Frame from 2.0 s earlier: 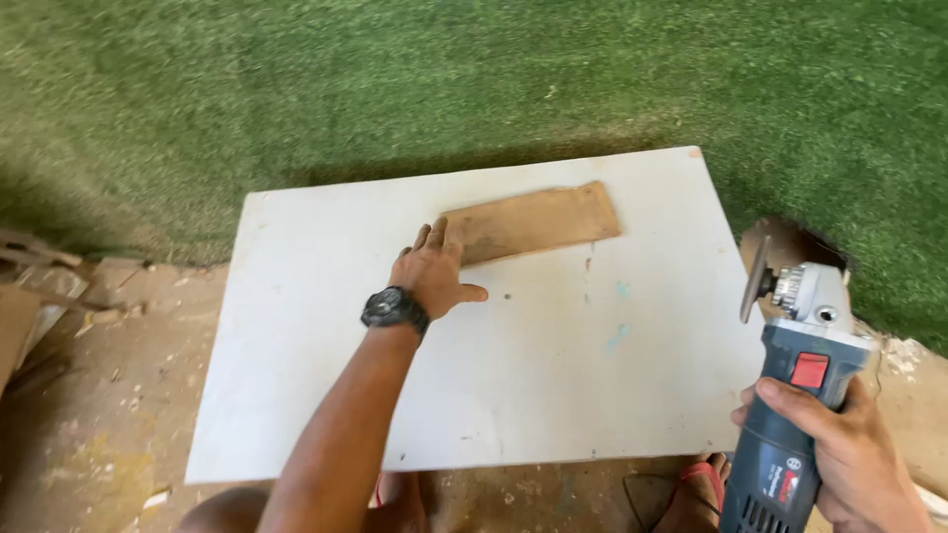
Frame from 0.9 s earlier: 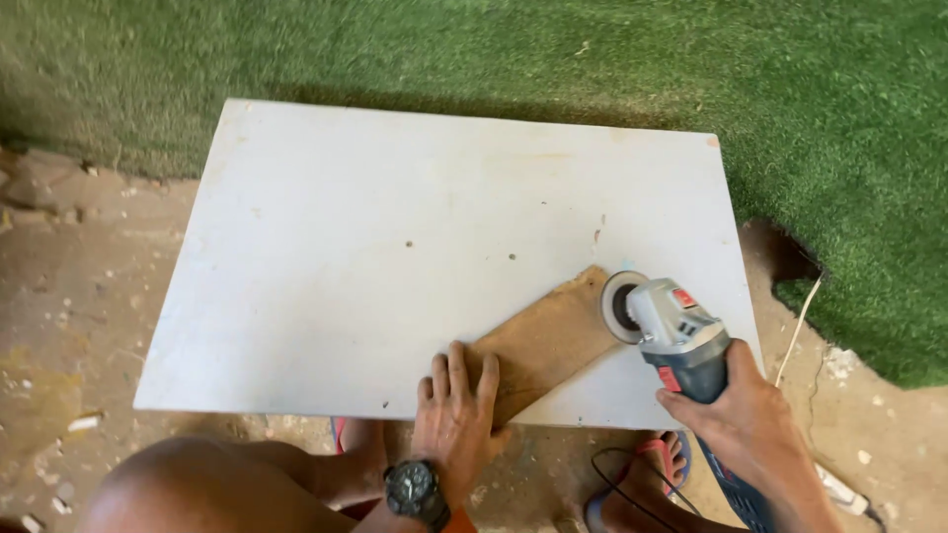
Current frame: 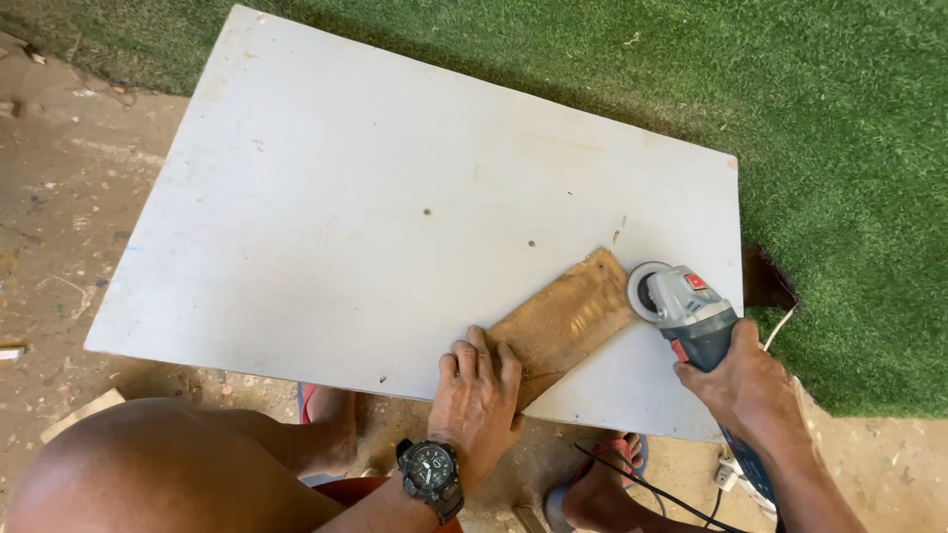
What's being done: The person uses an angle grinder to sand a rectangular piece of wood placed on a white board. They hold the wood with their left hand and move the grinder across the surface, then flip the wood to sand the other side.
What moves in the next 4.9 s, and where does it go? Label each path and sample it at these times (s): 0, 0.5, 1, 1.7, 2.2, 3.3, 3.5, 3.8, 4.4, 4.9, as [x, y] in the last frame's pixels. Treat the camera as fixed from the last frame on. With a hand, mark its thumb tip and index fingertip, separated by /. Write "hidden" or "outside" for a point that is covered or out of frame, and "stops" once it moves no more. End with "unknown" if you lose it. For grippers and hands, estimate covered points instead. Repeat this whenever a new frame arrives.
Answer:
blue and silver angle grinder: [708, 343] [700, 356] [665, 371] [660, 357] [653, 361] [648, 335] [628, 330] [665, 309] [668, 296] [651, 303]
left hand: [521, 418]/[500, 341] [517, 421]/[491, 369] stops
right hand: [676, 368]/[727, 350] [672, 383]/[717, 347] [637, 391]/[684, 364] [635, 382]/[677, 344] [622, 381]/[674, 359] [625, 364]/[665, 320] [602, 360]/[646, 317] [634, 332]/[683, 307] [638, 322]/[684, 293] [625, 336]/[667, 292]

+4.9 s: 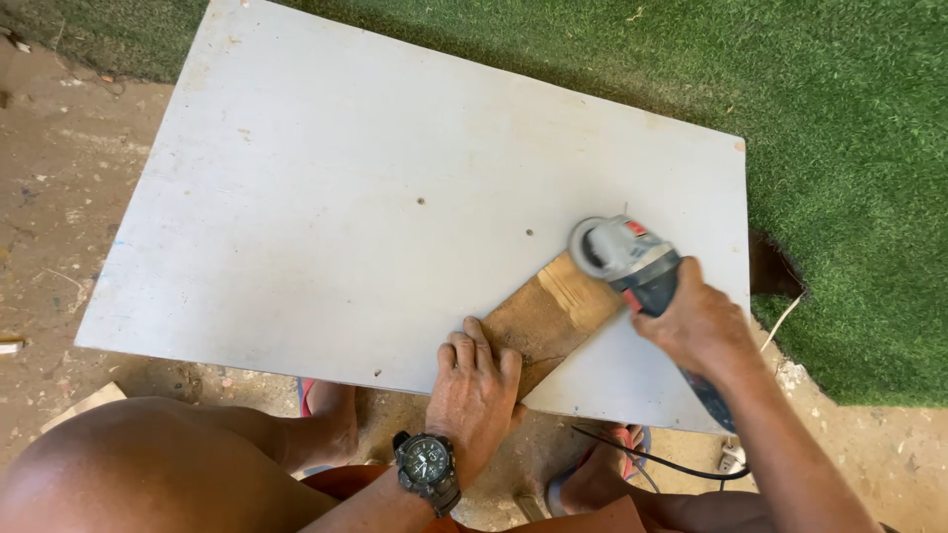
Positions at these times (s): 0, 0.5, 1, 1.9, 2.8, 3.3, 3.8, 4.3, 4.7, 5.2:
blue and silver angle grinder: [658, 289] [673, 301] [692, 340] [687, 369] [711, 326] [712, 322] [707, 329] [699, 335] [711, 309] [700, 328]
left hand: [521, 409]/[495, 356] [519, 407]/[494, 355] [519, 406]/[490, 356] [517, 405]/[491, 358] [519, 404]/[491, 355] [501, 394]/[485, 343] [506, 390]/[488, 346] [483, 372]/[479, 323] [484, 376]/[476, 326] [482, 381]/[476, 326]
right hand: [631, 323]/[673, 277] [643, 330]/[686, 303] [661, 366]/[706, 327] [654, 388]/[701, 351] [679, 351]/[723, 319] [679, 350]/[725, 311] [675, 352]/[720, 328] [670, 361]/[713, 328] [679, 332]/[724, 308] [668, 360]/[709, 321]

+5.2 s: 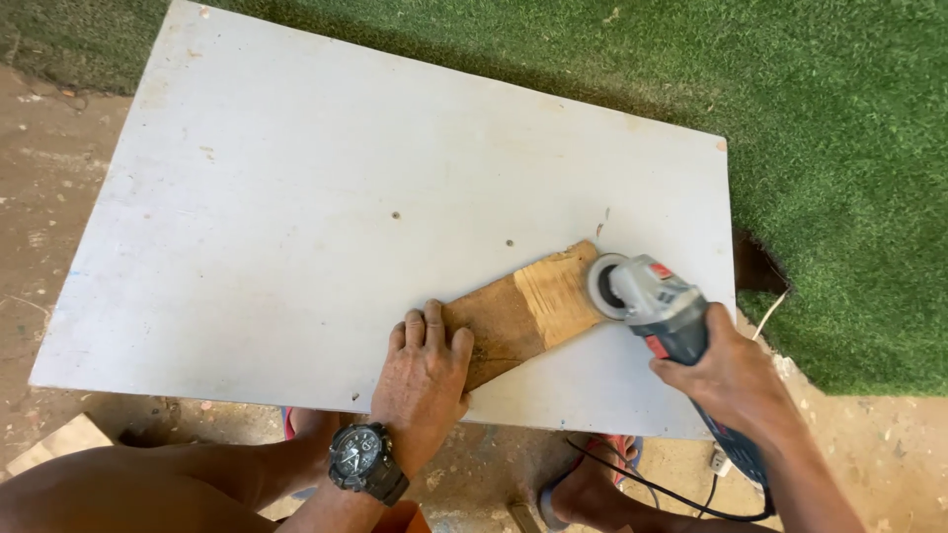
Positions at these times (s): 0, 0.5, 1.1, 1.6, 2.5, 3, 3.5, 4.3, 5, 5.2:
blue and silver angle grinder: [683, 336] [687, 311] [679, 320] [650, 312] [651, 289] [672, 306] [693, 335] [623, 380] [648, 364] [699, 332]
left hand: [464, 397]/[456, 342] [463, 391]/[457, 338] [457, 379]/[457, 341] [464, 392]/[456, 338] [467, 394]/[456, 335] [474, 399]/[456, 343] [484, 406]/[457, 359] stops
right hand: [652, 370]/[692, 327] [656, 337]/[701, 310] [649, 346]/[694, 318] [624, 341]/[664, 307] [627, 321]/[666, 283] [642, 330]/[690, 307] [657, 360]/[704, 335] [597, 408]/[638, 356] [615, 385]/[660, 351] [664, 356]/[712, 326]

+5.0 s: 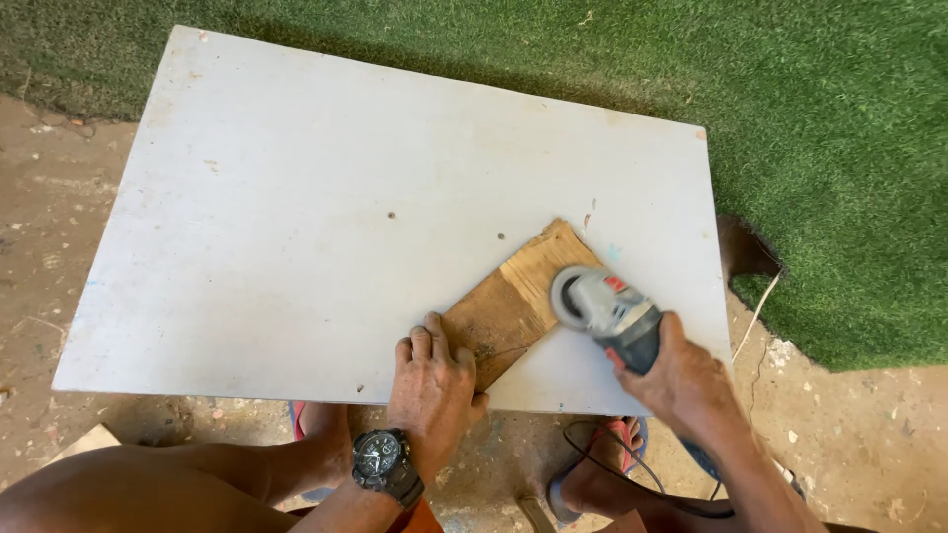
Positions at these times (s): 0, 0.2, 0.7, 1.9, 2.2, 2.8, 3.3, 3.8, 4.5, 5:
rectangular wooden plank: [512, 306] [512, 308] [514, 304] [590, 359] [537, 293] stops
blue and silver angle grinder: [640, 343] [686, 310] [750, 338] [890, 384] [824, 372] [668, 350] [666, 338] [642, 350] [638, 331] [643, 353]
left hand: [483, 399]/[451, 353] [485, 396]/[451, 354] [499, 398]/[465, 356] [514, 364]/[564, 279] [513, 359]/[467, 277] [531, 384]/[478, 315] [517, 379]/[479, 317] [516, 385]/[478, 321] [512, 390]/[484, 357] [512, 388]/[485, 358]
right hand: [609, 365]/[651, 331] [654, 335]/[699, 304] [707, 349]/[753, 303] [853, 369]/[865, 354] [788, 371]/[798, 336] [641, 374]/[688, 350] [635, 352]/[679, 330] [616, 373]/[662, 341] [620, 361]/[654, 310] [619, 378]/[658, 335]

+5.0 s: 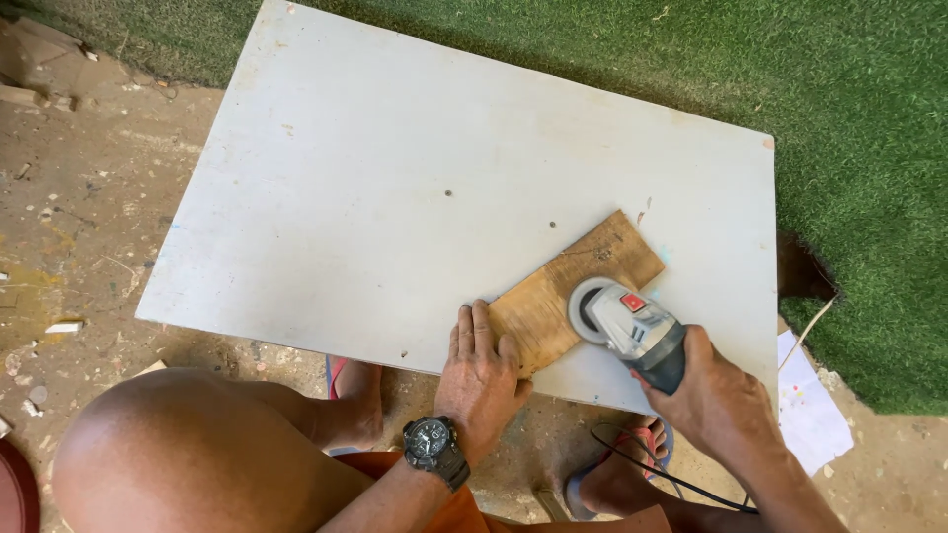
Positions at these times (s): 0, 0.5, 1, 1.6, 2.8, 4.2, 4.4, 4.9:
blue and silver angle grinder: [662, 363] [719, 319] [724, 308] [716, 301] [728, 315] [653, 343] [669, 322] [668, 315]
right hand: [635, 384]/[679, 346] [689, 339]/[742, 319] [694, 329]/[746, 311] [685, 325]/[735, 300] [693, 333]/[742, 316] [625, 366]/[671, 337] [641, 349]/[684, 310] [636, 341]/[683, 310]

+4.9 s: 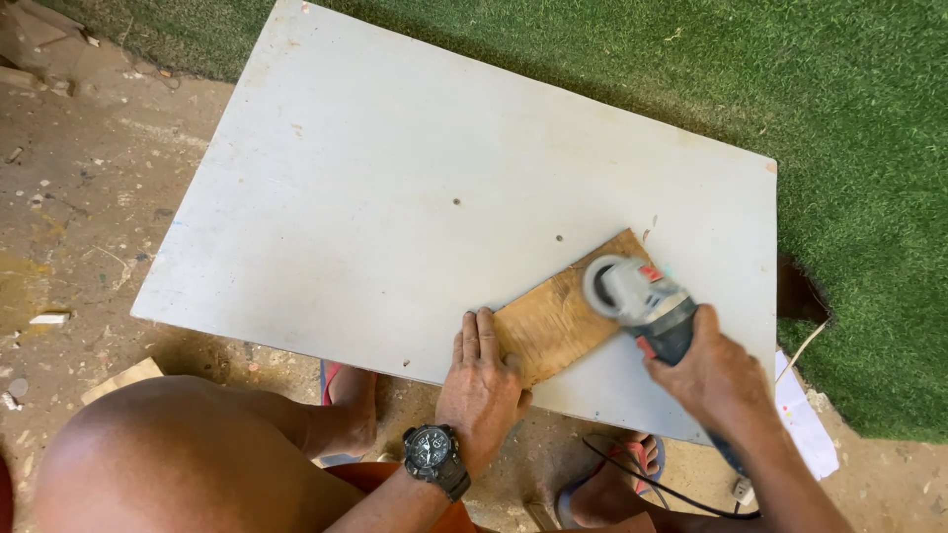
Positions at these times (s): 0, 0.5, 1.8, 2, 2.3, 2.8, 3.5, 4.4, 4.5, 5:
blue and silver angle grinder: [673, 333] [641, 324] [676, 298] [637, 318] [664, 295] [650, 308] [689, 312] [664, 364] [678, 353] [655, 315]
left hand: [526, 394]/[501, 367] [522, 395]/[500, 360] [523, 395]/[501, 363] [521, 394]/[500, 361] [523, 394]/[502, 362] [523, 393]/[501, 361] [525, 391]/[501, 360] [525, 392]/[500, 364] [524, 393]/[499, 364] [524, 395]/[511, 344]
right hand: [639, 358]/[686, 329] [614, 354]/[658, 318] [649, 324]/[696, 300] [611, 350]/[654, 301] [637, 329]/[682, 285] [623, 339]/[665, 297] [661, 338]/[708, 314] [637, 385]/[684, 355] [649, 378]/[694, 341] [630, 344]/[674, 311]

